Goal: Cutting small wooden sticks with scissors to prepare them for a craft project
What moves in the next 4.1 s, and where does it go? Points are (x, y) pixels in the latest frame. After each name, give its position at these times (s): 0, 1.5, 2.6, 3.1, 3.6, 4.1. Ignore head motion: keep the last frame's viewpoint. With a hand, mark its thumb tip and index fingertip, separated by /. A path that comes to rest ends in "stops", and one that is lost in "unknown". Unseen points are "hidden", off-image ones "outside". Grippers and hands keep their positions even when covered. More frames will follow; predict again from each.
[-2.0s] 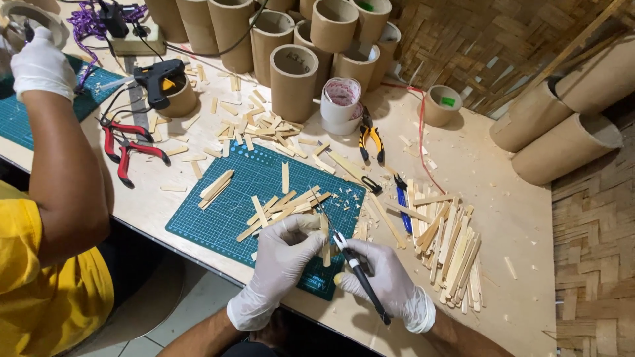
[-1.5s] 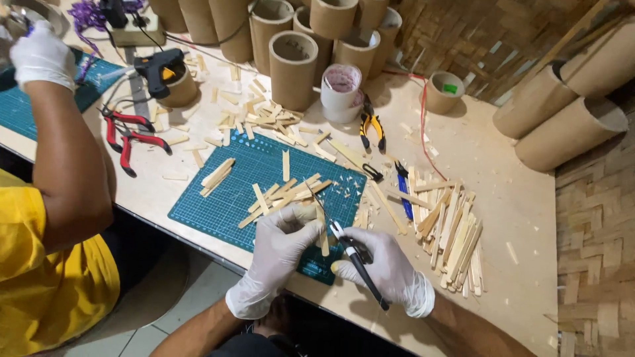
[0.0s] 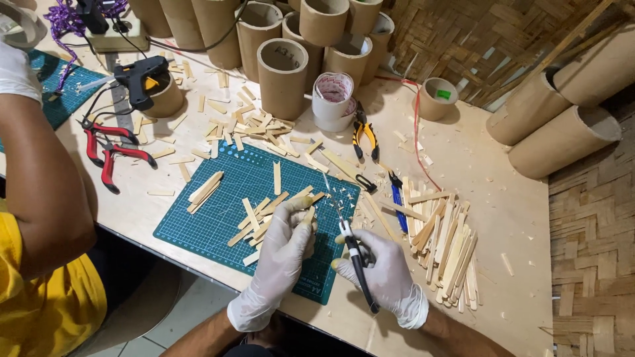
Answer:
black and white scissors: (350, 241) (346, 257) (351, 243) (342, 256) stops
small flat wooden stick: (309, 217) (320, 242) (306, 225) (317, 242) stops
left hand: (308, 221)/(312, 204) (320, 229)/(323, 225) (298, 216)/(316, 213) (317, 226)/(320, 229) stops
right hand: (332, 265)/(337, 244) (331, 276)/(329, 263) (333, 264)/(335, 246) (329, 284)/(324, 257) stops

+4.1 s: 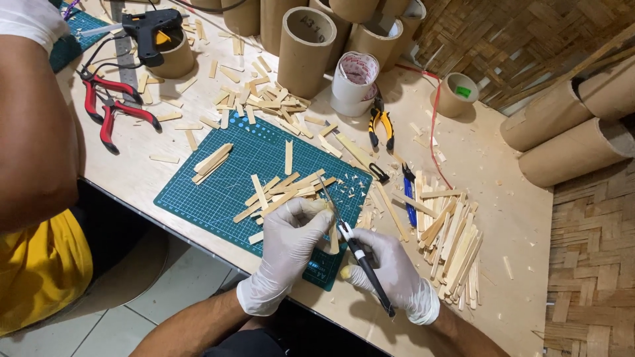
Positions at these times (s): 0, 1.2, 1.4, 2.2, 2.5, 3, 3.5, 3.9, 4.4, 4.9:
black and white scissors: (353, 245) (352, 246) (366, 228) (368, 222) (376, 221) (375, 219) (366, 228) (368, 235) (375, 225) (375, 227)
small flat wooden stick: (333, 231) (331, 232) (325, 223) (219, 156) (213, 161) stops
left hand: (333, 213)/(330, 216) (331, 213)/(328, 219) (324, 210)/(328, 208) (218, 150)/(216, 141) (270, 196)/(269, 184) (287, 194)/(287, 201) (289, 187)/(298, 180) (277, 199)/(287, 184) (293, 187)/(289, 194) (300, 191)/(300, 187)
right hand: (340, 272)/(333, 246) (338, 270)/(340, 257) (352, 245)/(343, 233) (351, 242)/(352, 221) (355, 236)/(358, 217) (354, 234)/(359, 215) (346, 247)/(348, 226) (349, 251)/(349, 233) (357, 242)/(356, 223) (357, 240)/(354, 223)

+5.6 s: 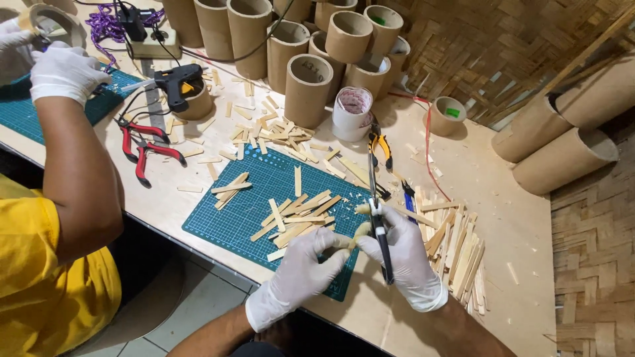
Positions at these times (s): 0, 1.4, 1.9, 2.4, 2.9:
black and white scissors: (378, 220) (384, 220) (366, 224) (369, 205) (374, 201)
left hand: (345, 252)/(354, 247) (351, 262)/(356, 260) (357, 269)/(358, 269) (306, 222)/(306, 210) (243, 197)/(222, 180)
right hand: (356, 240)/(356, 210) (357, 249)/(347, 234) (348, 272)/(357, 248) (357, 224)/(364, 205) (361, 223)/(376, 193)

